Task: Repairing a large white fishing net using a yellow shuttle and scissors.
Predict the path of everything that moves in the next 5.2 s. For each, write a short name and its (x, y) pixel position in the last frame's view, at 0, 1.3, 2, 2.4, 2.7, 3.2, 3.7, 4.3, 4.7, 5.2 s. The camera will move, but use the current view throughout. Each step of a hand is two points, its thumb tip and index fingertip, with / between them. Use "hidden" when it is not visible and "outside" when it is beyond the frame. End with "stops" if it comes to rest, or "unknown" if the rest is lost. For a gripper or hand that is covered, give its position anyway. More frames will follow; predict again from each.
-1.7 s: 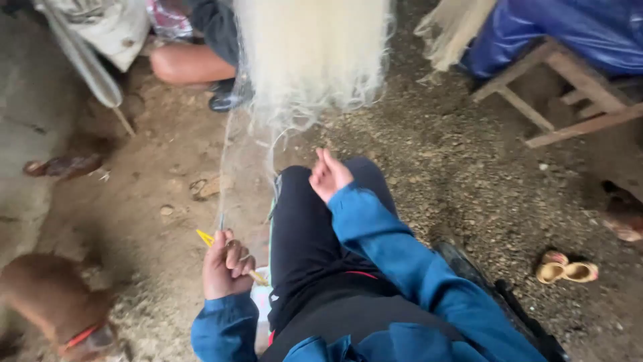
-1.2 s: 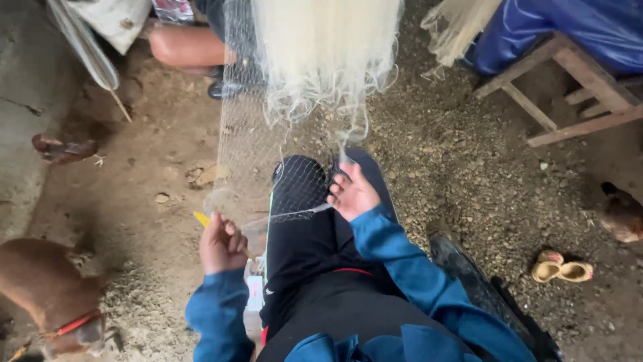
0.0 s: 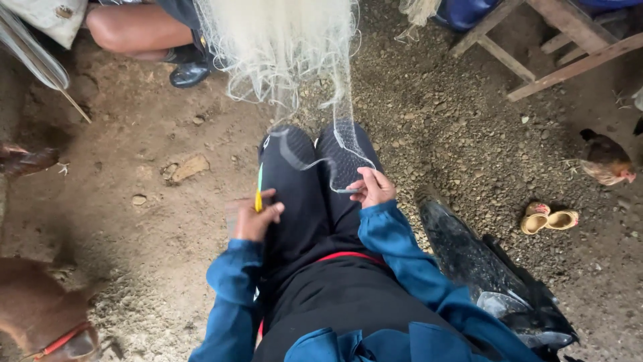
white fishing net: (296, 70) (306, 74) (295, 74) (295, 76) (296, 78) (295, 73) (304, 69) (318, 65) (315, 63) (319, 68)
yellow netting shuttle: (258, 206) (279, 226) (246, 260) (252, 251) (241, 254) (218, 262) (185, 273) (312, 224) (306, 231) (307, 230)
silver scissors: hidden hidden hidden hidden hidden (238, 257) (216, 276) (341, 208) (339, 206) (335, 210)
coil of line with a label: (235, 271) (235, 271) (238, 265) (241, 253) (248, 251) (242, 232) stops
left hand: (282, 207)/(273, 194) (289, 201)/(298, 200) (252, 260)/(244, 254) (257, 255)/(248, 253) (246, 248)/(236, 249) (246, 263)/(228, 255) (209, 288)/(218, 276) (333, 233)/(324, 207) (330, 227)/(315, 205) (320, 231)/(314, 205)
right hand: (364, 170)/(361, 168) (358, 187)/(365, 193) (361, 174)/(360, 159) (358, 176)/(355, 163) (351, 180)/(350, 164) (349, 182)/(350, 166) (373, 175)/(368, 168) (391, 186)/(398, 164) (392, 183)/(406, 154) (392, 190)/(400, 160)

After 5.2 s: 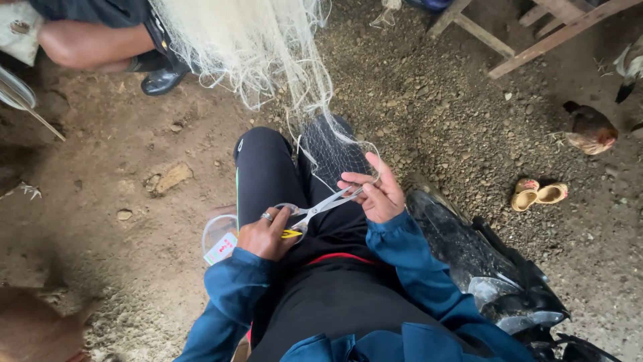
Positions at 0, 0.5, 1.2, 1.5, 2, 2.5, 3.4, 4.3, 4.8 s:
white fishing net: (276, 65) (279, 66) (277, 68) (274, 67) (274, 77) (271, 82) (261, 86) (268, 83) (271, 69)
yellow netting shuttle: (283, 235) (280, 233) (279, 232) (279, 222) (264, 212) (258, 231) (263, 234) (274, 222) (261, 195)
silver scissors: (311, 212) (312, 213) (308, 213) (274, 190) (232, 185) (226, 202) (233, 201) (243, 192) (228, 169)
left hand: (297, 236)/(288, 210) (294, 236)/(288, 212) (292, 232)/(291, 213) (295, 205)/(299, 202) (251, 187)/(255, 178) (248, 209)/(252, 199) (249, 212)/(256, 203) (265, 201)/(267, 193) (239, 168)/(243, 163)
right hand: (366, 187)/(373, 155) (367, 189)/(373, 156) (368, 188)/(373, 156) (365, 188)/(371, 159) (368, 177)/(367, 167) (361, 171)/(360, 164) (317, 202)/(317, 193) (343, 179)/(342, 176) (351, 172)/(345, 172)

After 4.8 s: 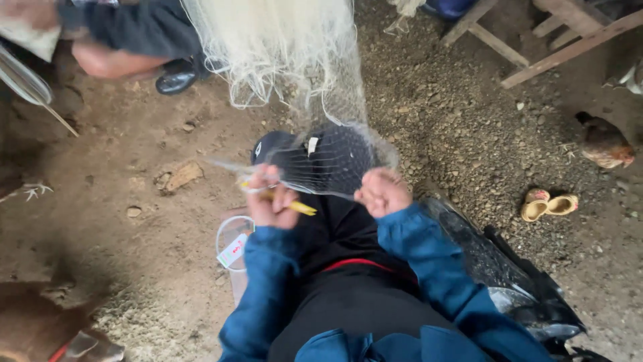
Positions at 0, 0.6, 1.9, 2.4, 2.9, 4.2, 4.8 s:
white fishing net: (296, 75) (283, 87) (291, 73) (306, 65) (320, 68) (324, 75) (312, 81)
yellow netting shuttle: (281, 200) (263, 230) (300, 216) (336, 204) (360, 192) (231, 211) (230, 215)
silver scissors: (249, 173) (229, 206) (274, 180) (317, 171) (342, 160) (182, 199) (179, 201)
left hand: (260, 172)/(264, 167) (241, 209)/(248, 202) (291, 192)/(298, 180) (333, 177)/(338, 180) (364, 163)/(363, 173) (196, 196)/(201, 187) (196, 198)/(201, 188)
right hand: (371, 179)/(365, 178) (355, 162)/(350, 165) (396, 155)/(360, 147) (609, 265)/(599, 190) outside/(602, 250) (490, 138)/(493, 116) (489, 140)/(492, 117)

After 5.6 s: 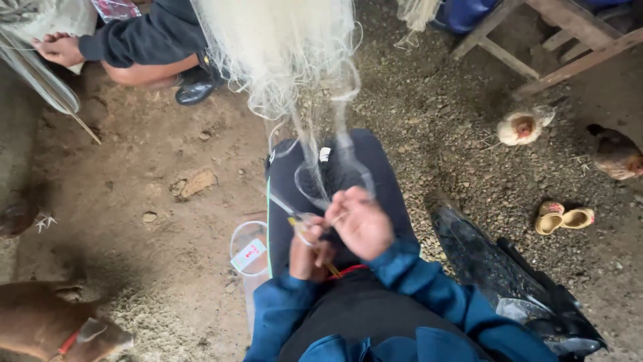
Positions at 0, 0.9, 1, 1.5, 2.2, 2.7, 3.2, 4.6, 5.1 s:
white fishing net: (296, 75) (293, 80) (296, 77) (287, 85) (293, 77) (295, 78) (292, 78) (294, 81) (303, 81)
yellow netting shuttle: (313, 246) (315, 249) (306, 242) (268, 238) (250, 232) (293, 244) (295, 240) (295, 230) (328, 203)
silver scissors: (291, 213) (277, 212) (271, 206) (238, 206) (239, 208) (314, 223) (312, 219) (310, 211) (346, 186)
left hand: (317, 226)/(318, 221) (298, 218)/(308, 218) (282, 213)/(293, 206) (253, 207)/(258, 210) (265, 212)/(274, 217) (310, 241)/(295, 223) (308, 232)/(293, 221) (312, 220)/(296, 207) (361, 211)/(355, 200)
right hand: (356, 205)/(352, 190) (328, 209)/(329, 199) (326, 212)/(327, 207) (325, 214)/(337, 153) (341, 189)/(342, 152) (350, 187)/(344, 159) (345, 186)/(332, 167) (373, 184)/(354, 173) (383, 209)/(372, 200)

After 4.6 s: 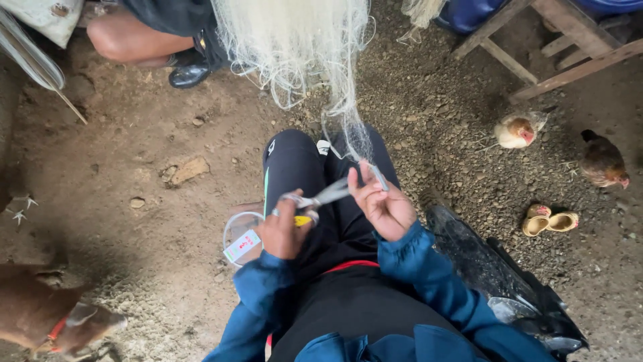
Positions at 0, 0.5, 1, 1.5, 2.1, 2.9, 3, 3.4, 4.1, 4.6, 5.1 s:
yellow netting shuttle: (297, 221) (335, 195) (303, 189) (284, 200) (294, 223) stops
silver scissors: (314, 202) (354, 179) (309, 155) (304, 175) (308, 204) stops
left hand: (315, 212)/(300, 198) (368, 206)/(363, 194) (338, 185)/(330, 179) (309, 189)/(298, 178) (306, 218)/(288, 202) (298, 219)/(287, 205) (299, 217)/(288, 204) stops
right hand: (381, 179)/(362, 166) (389, 204)/(376, 194) (346, 197)/(349, 181) (368, 177)/(364, 172) (354, 181)/(352, 169) (344, 189)/(345, 168) (344, 190)/(345, 170) (348, 191)/(338, 174) stops

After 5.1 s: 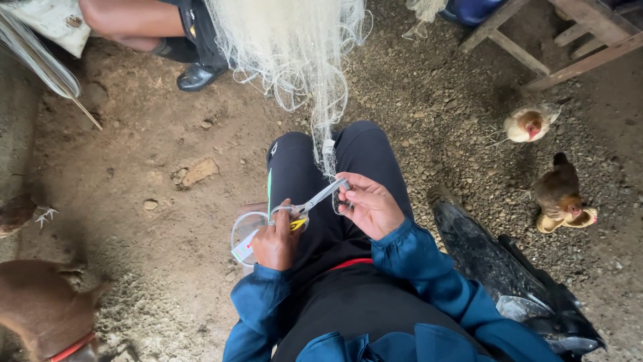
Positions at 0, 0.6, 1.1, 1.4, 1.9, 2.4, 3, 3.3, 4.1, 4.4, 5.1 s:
white fishing net: (301, 65) (303, 72) (286, 60) (290, 64) (309, 8) outside outside outside outside outside outside
yellow netting shuttle: (293, 225) (298, 236) (232, 295) (193, 269) (163, 238) (152, 220) (154, 204) (154, 201) (158, 196) (237, 190) (217, 227)
silver scissors: (306, 206) (274, 193) (178, 261) (137, 253) (122, 231) (115, 210) (111, 190) (112, 185) (116, 180) (224, 173) (143, 195)
left hand: (303, 217)/(289, 204) (296, 206)/(305, 195) (219, 291)/(226, 274) (171, 245)/(171, 252) (157, 216)/(151, 218) (154, 197)/(149, 201) (154, 184)/(151, 184) (159, 183)/(155, 180) (161, 176)/(158, 177) (245, 185)/(251, 181) (219, 226)/(211, 223)
right hand: (346, 194)/(337, 176) (316, 236)/(303, 232) (353, 116)/(319, 119) (520, 109)/(496, 108) outside (630, 119)/(607, 113) (616, 120)/(608, 107) (624, 133)/(616, 122) (606, 135)/(597, 124) (470, 124)/(466, 120) (419, 37)/(405, 46)

